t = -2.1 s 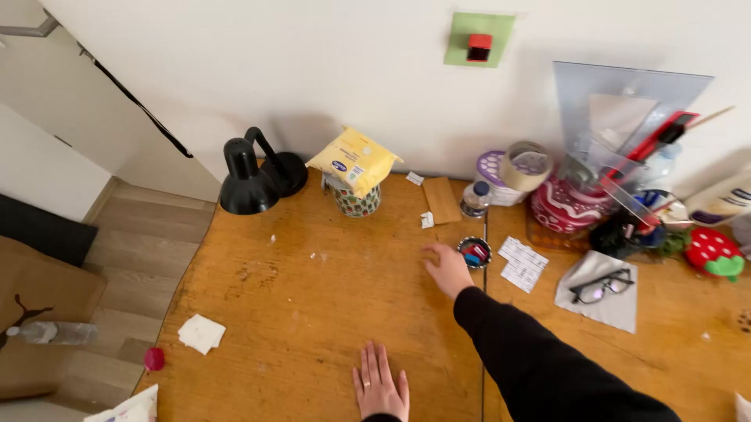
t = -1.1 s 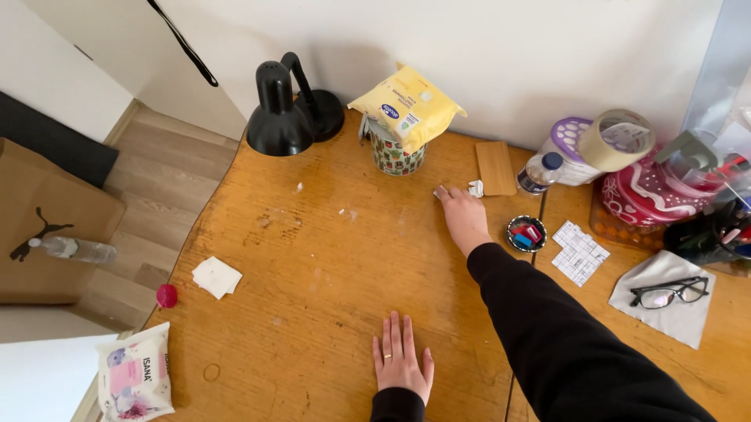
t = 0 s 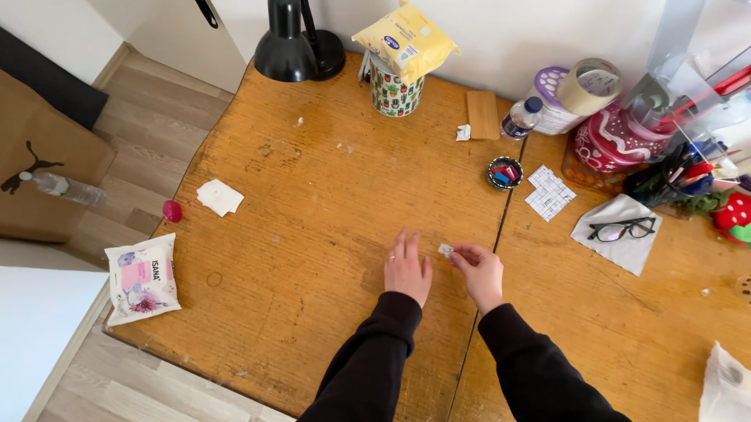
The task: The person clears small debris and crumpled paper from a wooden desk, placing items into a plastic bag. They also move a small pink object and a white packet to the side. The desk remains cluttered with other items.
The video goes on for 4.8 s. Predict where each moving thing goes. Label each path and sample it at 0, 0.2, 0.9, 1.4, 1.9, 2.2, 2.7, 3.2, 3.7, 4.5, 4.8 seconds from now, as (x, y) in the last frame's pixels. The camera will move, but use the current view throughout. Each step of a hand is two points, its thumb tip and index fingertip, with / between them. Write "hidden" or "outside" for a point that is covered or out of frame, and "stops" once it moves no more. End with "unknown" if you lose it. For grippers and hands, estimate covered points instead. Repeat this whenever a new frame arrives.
small white paper scrap: (445, 250) hidden hidden hidden hidden hidden hidden hidden hidden (460, 281) hidden
small round black dish with colorful items: (505, 172) (505, 172) (503, 170) (467, 137) (475, 100) (491, 102) stops
grid-printed paper: (549, 192) (549, 192) (549, 192) (549, 192) (549, 192) (549, 192) (549, 192) (549, 192) (527, 207) (515, 312) (519, 346)
left hand: (426, 258)/(418, 233) (455, 255)/(459, 236) (410, 238)/(408, 244) (402, 215)/(404, 219) (402, 219)/(401, 217) (403, 225)/(402, 221) (402, 222)/(401, 219) (403, 221)/(402, 218) (397, 218)/(396, 220) (495, 308)/(455, 295) (501, 326)/(469, 324)
right hand: (451, 256)/(452, 246) (448, 255)/(450, 243) (489, 190)/(524, 170) (452, 148)/(477, 122) (458, 116)/(470, 98) (479, 150)/(477, 136) (472, 137)/(481, 146) (470, 176)/(476, 164) (527, 220)/(531, 208) (554, 346)/(561, 306) (542, 353)/(545, 355)

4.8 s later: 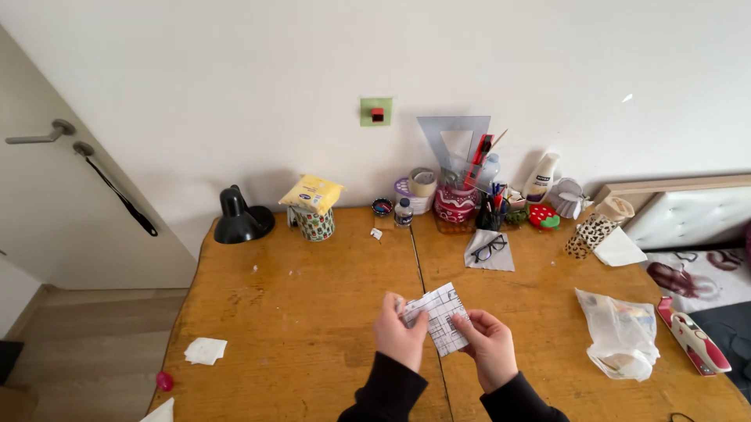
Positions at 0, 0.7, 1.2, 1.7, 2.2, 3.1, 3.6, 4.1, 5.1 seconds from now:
grid-printed paper: (439, 316) (482, 363) (482, 383) (482, 381) (512, 386) hidden hidden (456, 354) outside
left hand: (426, 311)/(408, 317) (478, 374)/(479, 373) (483, 386)/(471, 363) (476, 387)/(476, 390) (500, 404)/(494, 394) (507, 336)/(505, 324) (420, 315)/(428, 347) (500, 379)/(436, 316) (582, 392)/(581, 379)
right hand: (455, 318)/(458, 320) (505, 364)/(475, 346) (489, 376)/(470, 357) (487, 361)/(470, 346) (514, 344)/(520, 382) (481, 350)/(472, 356) (484, 326)/(451, 334) (437, 314)/(417, 320) outside

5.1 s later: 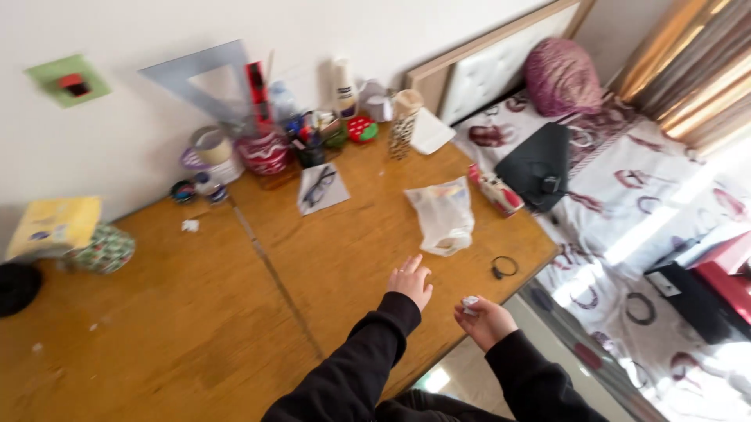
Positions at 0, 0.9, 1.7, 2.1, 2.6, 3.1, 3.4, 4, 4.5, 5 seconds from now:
grid-printed paper: (469, 305) (378, 287) hidden hidden outside outside (229, 421) (368, 322) hidden hidden
white plastic bag: (442, 216) (377, 283) outside outside outside outside (172, 406) (359, 317) (459, 219) (472, 210)
folded white tissue: outside outside outside outside outside outside outside (337, 319) (452, 212) (472, 199)
left hand: (430, 286)/(428, 274) (359, 273)/(350, 255) outside outside outside outside (123, 421)/(123, 378) (322, 304)/(321, 291) (427, 213)/(424, 196) (429, 233)/(425, 223)
right hand: (467, 305)/(472, 301) (382, 297)/(370, 286) (111, 419)/outside outside (68, 392)/(75, 383) outside (227, 372)/(231, 362) (406, 293)/(402, 287) (492, 208)/(491, 207) (492, 216)/(496, 215)

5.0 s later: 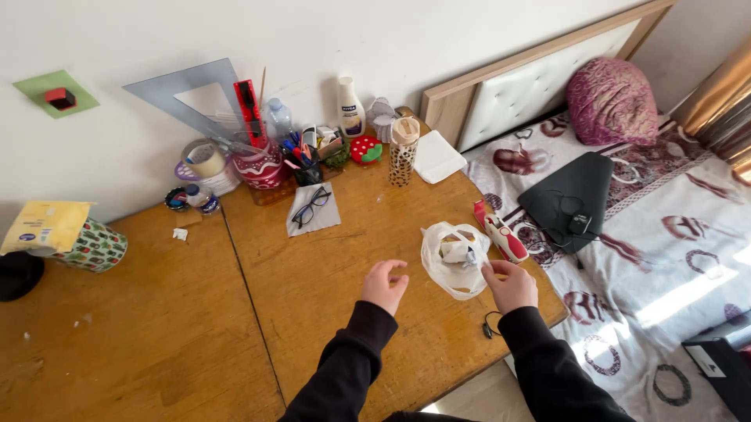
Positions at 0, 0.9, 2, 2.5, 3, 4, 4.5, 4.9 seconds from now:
white plastic bag: (455, 259) (446, 249) (446, 249) (446, 249) (446, 249) (442, 253) stops
left hand: (406, 276)/(404, 264) (380, 214)/(375, 203) (427, 219)/(428, 220) (446, 277)/(452, 253) (402, 284)/(403, 266) (349, 308)/(352, 301) (311, 322)/(324, 318) (304, 331)/(316, 327)
right hand: (478, 268)/(485, 266) (462, 247)/(469, 238) (457, 245)/(451, 237) (458, 292)/(456, 283) (447, 279)/(450, 282) (456, 251)/(460, 246) (451, 267)/(452, 248) (457, 251)/(457, 244)

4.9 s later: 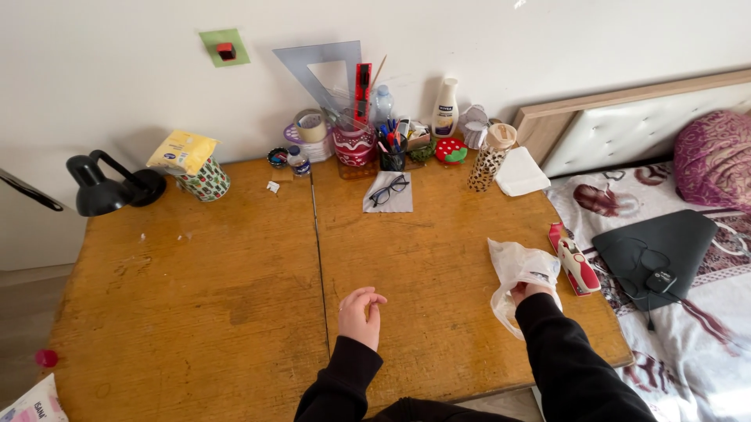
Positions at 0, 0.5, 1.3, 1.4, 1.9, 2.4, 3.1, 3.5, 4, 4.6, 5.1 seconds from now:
white plastic bag: (522, 277) (524, 280) (529, 285) (531, 289) (484, 290) hidden hidden hidden hidden hidden hidden
left hand: (373, 305)/(385, 306) (376, 306)/(384, 306) (366, 322)/(371, 322) (358, 323)/(365, 322) (242, 331)/(249, 330) (192, 314)/(196, 305) (205, 245)/(212, 236) (212, 240)/(206, 232) (219, 243)/(214, 240) (205, 245)/(212, 252) (208, 306)/(210, 279)
right hand: (532, 278)/(534, 271) (527, 272)/(523, 267) (532, 308)/(523, 296) (506, 311)/(524, 310) (342, 273)/(354, 272) (273, 286)/(281, 283) (282, 304)/(288, 300) (275, 304)/(282, 299) (282, 305)/(290, 302) (269, 309)/(274, 304) (228, 300)/(228, 297)

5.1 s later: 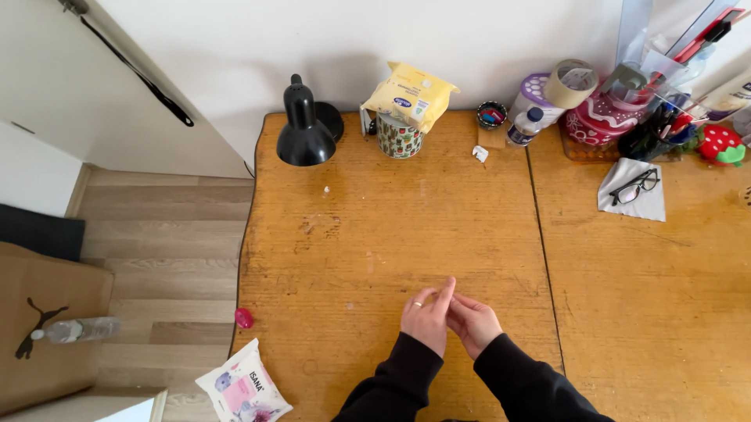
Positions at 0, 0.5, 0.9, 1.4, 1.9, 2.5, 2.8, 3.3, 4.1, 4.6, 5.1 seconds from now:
left hand: (438, 309)/(449, 280) (361, 233)/(356, 232) (329, 206)/(338, 200) (414, 283)/(417, 280) (393, 309)/(398, 278) (313, 231)/(301, 219) (311, 224)/(316, 226) (358, 281)/(357, 279) (415, 299)/(417, 294) (440, 306)/(441, 300) (429, 251)/(431, 257)
right hand: (449, 301)/(441, 293) (481, 292)/(477, 289) (490, 308)/(485, 303) (428, 281)/(413, 285) (404, 304)/(401, 300) (429, 298)/(428, 297) (432, 297)/(431, 294) (421, 287)/(416, 286) (443, 294)/(436, 289) (448, 310)/(443, 305) (501, 298)/(492, 300)

